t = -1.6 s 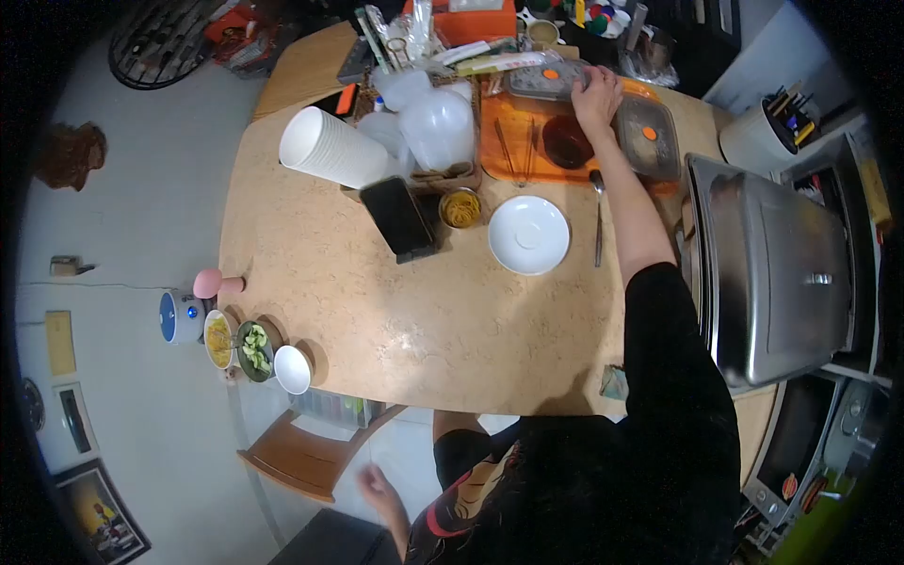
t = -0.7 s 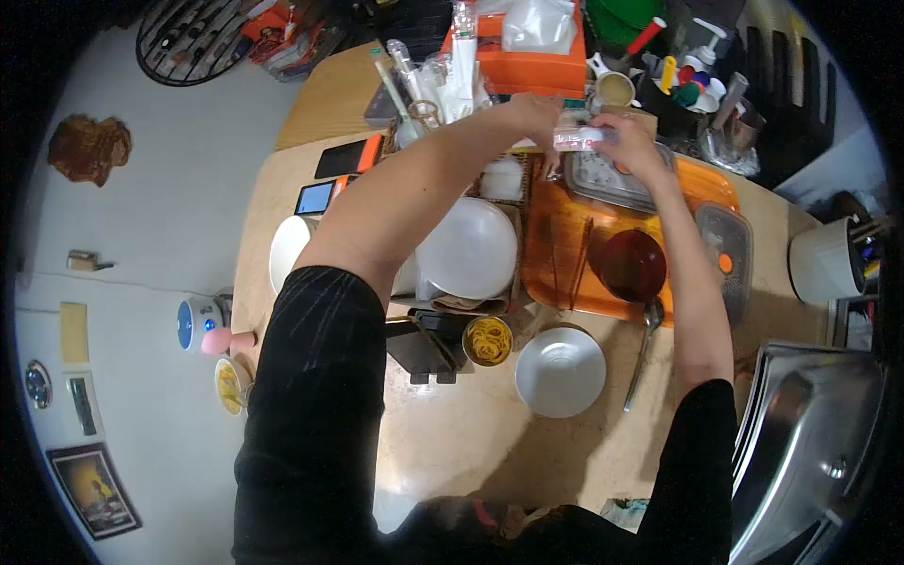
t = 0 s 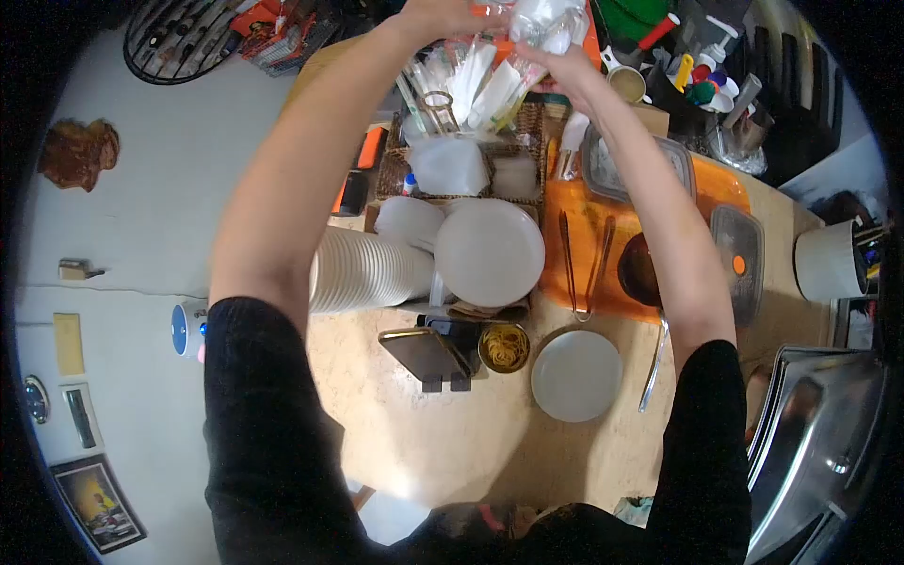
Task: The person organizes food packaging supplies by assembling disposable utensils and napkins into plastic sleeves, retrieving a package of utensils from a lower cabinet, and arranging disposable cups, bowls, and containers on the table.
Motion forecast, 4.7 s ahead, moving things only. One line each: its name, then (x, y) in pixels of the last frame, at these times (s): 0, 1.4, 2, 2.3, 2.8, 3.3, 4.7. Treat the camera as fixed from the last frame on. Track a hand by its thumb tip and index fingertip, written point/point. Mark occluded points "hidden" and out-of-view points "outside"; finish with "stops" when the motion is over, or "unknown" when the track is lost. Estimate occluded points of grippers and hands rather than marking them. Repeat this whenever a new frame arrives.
clear plastic sleeve: (525, 25) hidden (503, 56) (497, 63) (560, 58) (549, 50) (568, 41)
white paper napkin: hidden hidden (504, 62) (501, 73) (559, 63) (546, 54) (563, 46)
wrapped chopsticks: hidden hidden hidden hidden hidden (520, 78) (540, 66)
left hand: (501, 43)/outside (483, 54)/(482, 31) (468, 69)/(457, 37) (478, 59)/(470, 26) (474, 94)/(475, 91) (503, 19)/(495, 15) (503, 54)/(501, 28)
right hand: (512, 47)/(518, 43) (468, 92)/(458, 79) (495, 100)/(502, 102) (494, 107)/(500, 94) (527, 82)/(519, 72) (514, 76)/(515, 69) (531, 70)/(521, 62)

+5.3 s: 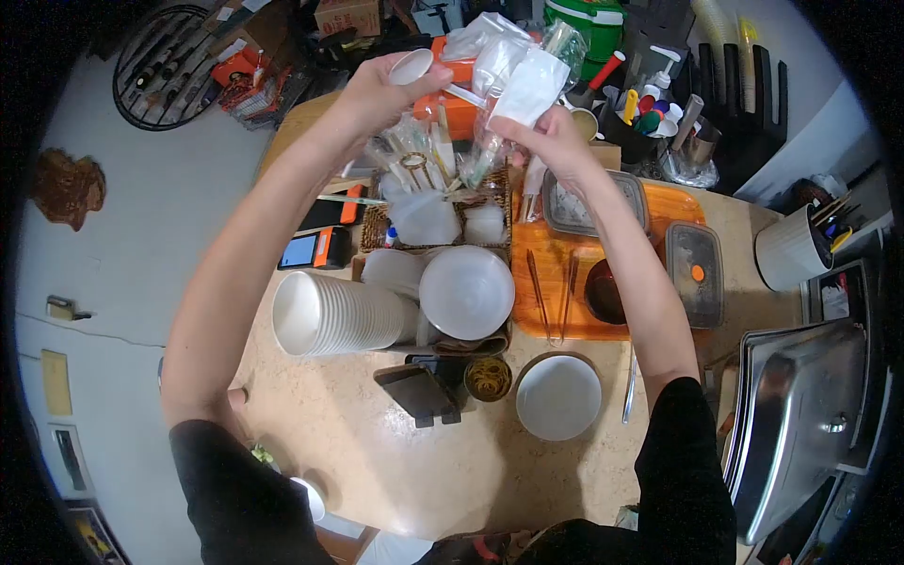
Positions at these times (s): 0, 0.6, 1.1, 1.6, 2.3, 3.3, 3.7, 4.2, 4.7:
clear plastic sleeve: (534, 82) (418, 314) (422, 533) outside (462, 507) (545, 477) (533, 457) (506, 493) (506, 493)
white paper napkin: (530, 89) (421, 358) (414, 555) outside (455, 518) (539, 481) (543, 464) (505, 493) (505, 493)
white plastic spoon: (414, 68) outside outside hidden outside (489, 513) (469, 503) (447, 545) (459, 518)
white plastic spoon: (470, 97) (438, 317) outside outside (434, 560) (497, 486) (486, 492) (472, 499) (510, 488)
wrapped chopsticks: (530, 92) (410, 469) outside outside outside (550, 517) (546, 479) (529, 499) (534, 494)
left hand: (456, 81)/(444, 77) (425, 523)/(444, 450) outside outside outside (514, 486)/(511, 481) (478, 481)/(476, 471) (461, 529)/(470, 496) (499, 506)/(496, 495)
right hand: (492, 127)/(492, 121) (519, 518)/(575, 489) outside outside outside (541, 517)/(549, 505) (541, 496)/(547, 483) (516, 515)/(525, 502) (529, 486)/(524, 478)

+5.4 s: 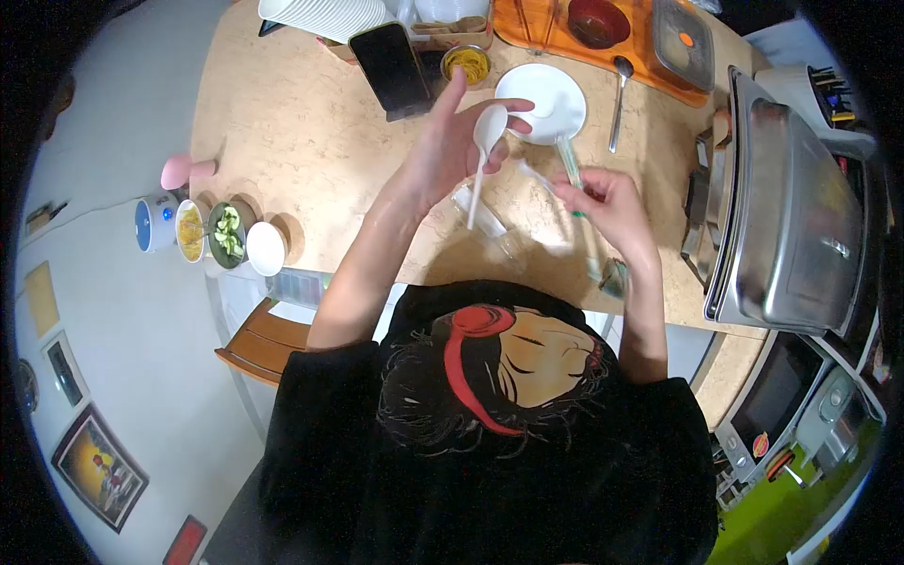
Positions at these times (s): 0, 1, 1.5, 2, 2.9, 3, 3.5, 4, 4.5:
white plastic spoon: (484, 148) outside (574, 28) outside outside hidden hidden hidden hidden
white plastic spoon: (541, 179) outside outside hidden hidden hidden hidden hidden hidden
wrapped chopsticks: (579, 209) outside (679, 71) (665, 100) outside outside outside outside hidden
left hand: (486, 85)/(528, 110) outside (581, 41)/(588, 30) (641, 25)/(635, 20) outside unknown
right hand: (561, 185)/(561, 182) outside (700, 44)/(689, 35) (683, 72)/(673, 66) outside outside outside outside unknown

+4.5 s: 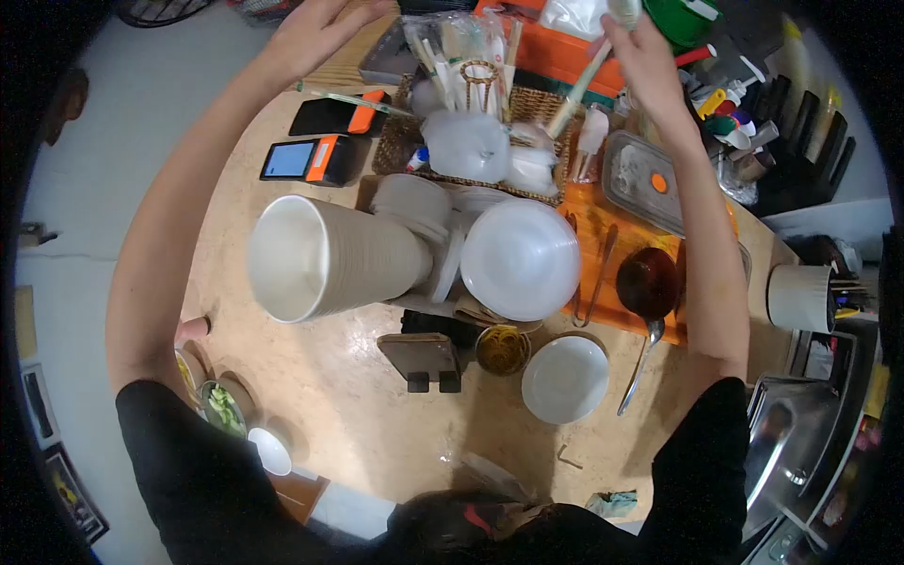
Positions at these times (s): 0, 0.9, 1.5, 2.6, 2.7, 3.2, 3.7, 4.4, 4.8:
wrapped chopsticks: (621, 14) (560, 129) (560, 118) (650, 92) (688, 104) (753, 420) (778, 482) (761, 261) (765, 149)
wrapped chopsticks: (581, 88) (556, 120) (556, 107) (626, 106) (633, 132) (745, 381) (788, 437) (752, 253) (763, 148)
wrapped chopsticks: (353, 99) (403, 61) (438, 54) (436, 7) (593, 69) (693, 466) (760, 512) (762, 262) (764, 149)
left hand: (384, 26)/(370, 6) (437, 88)/(434, 58) (455, 67)/(455, 47) outside outside (643, 532)/(668, 421) (686, 513)/(688, 490) (723, 317)/(747, 267) (640, 444)/(665, 411)
right hand: (598, 18)/(600, 15) (502, 90)/(493, 72) (500, 81)/(505, 79) (622, 13)/outside (673, 11)/outside (829, 383)/(828, 322) (805, 500)/(800, 471) (765, 253)/(757, 248) (757, 138)/(754, 146)

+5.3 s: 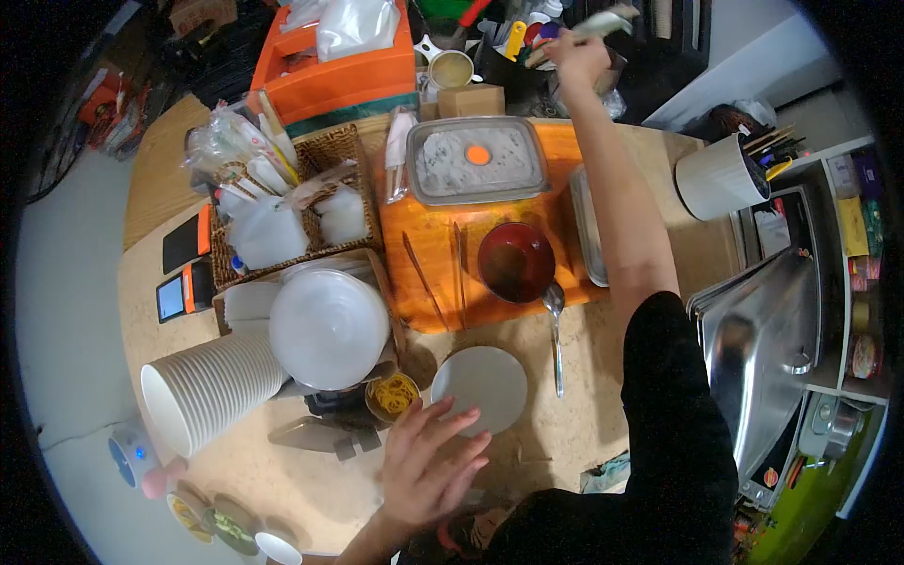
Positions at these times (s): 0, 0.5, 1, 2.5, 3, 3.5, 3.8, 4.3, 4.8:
clear plastic sleeve: (450, 501) (450, 501) (450, 501) (461, 533) (415, 550) (378, 563) outside outside outside
white paper napkin: (451, 501) (451, 501) (451, 501) (504, 542) (539, 473) (542, 462) (410, 517) (466, 535) hidden
wrapped chopsticks: (579, 35) (547, 34) hidden hidden hidden hidden hidden hidden hidden
left hand: (484, 460)/(484, 440) (456, 450)/(457, 426) (399, 500)/(393, 488) (425, 526)/(430, 516) (395, 537)/(396, 538) outside/(358, 559) outside outside outside
right hand: (561, 30)/(571, 38) (523, 46)/(537, 49) (586, 119)/(587, 104) (512, 547)/(503, 541) (539, 487)/(552, 468) (520, 495)/(550, 466) (429, 542)/(414, 519) (481, 542)/(476, 538) outside/(519, 564)

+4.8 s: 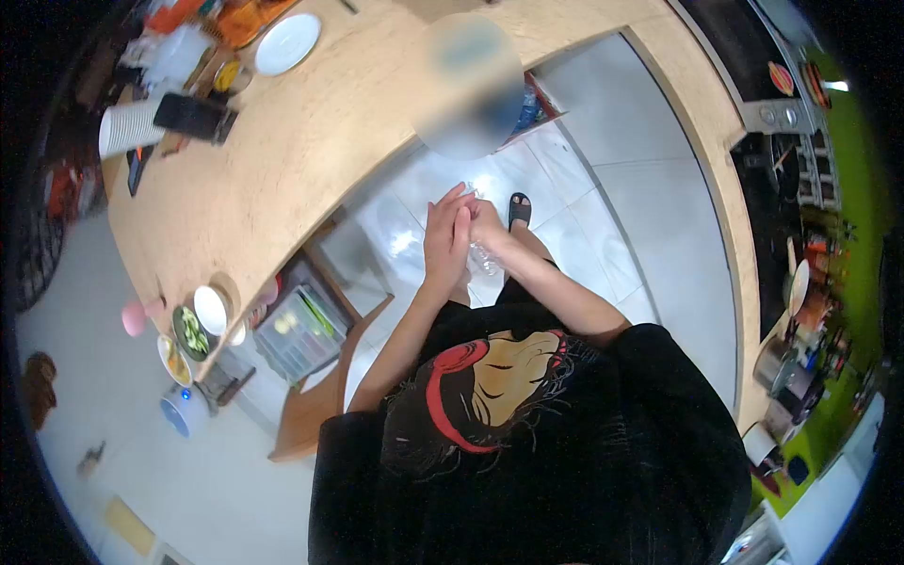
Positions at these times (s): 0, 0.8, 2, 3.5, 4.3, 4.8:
clear plastic sleeve: (480, 251) (695, 332) hidden hidden hidden hidden
white cabinet door: hidden (370, 200) (370, 200) (303, 260) (308, 349) (310, 392)
left hand: (467, 211)/(468, 194) (686, 322)/(689, 317) (572, 421)/(561, 417) (316, 423)/(308, 437) (318, 425)/(308, 426) (319, 420)/(311, 426)
right hand: (447, 222)/(444, 216) (705, 348)/(682, 330) (711, 414)/(704, 409) (301, 217)/(302, 207) (378, 257)/(383, 251) (315, 220)/(322, 215)

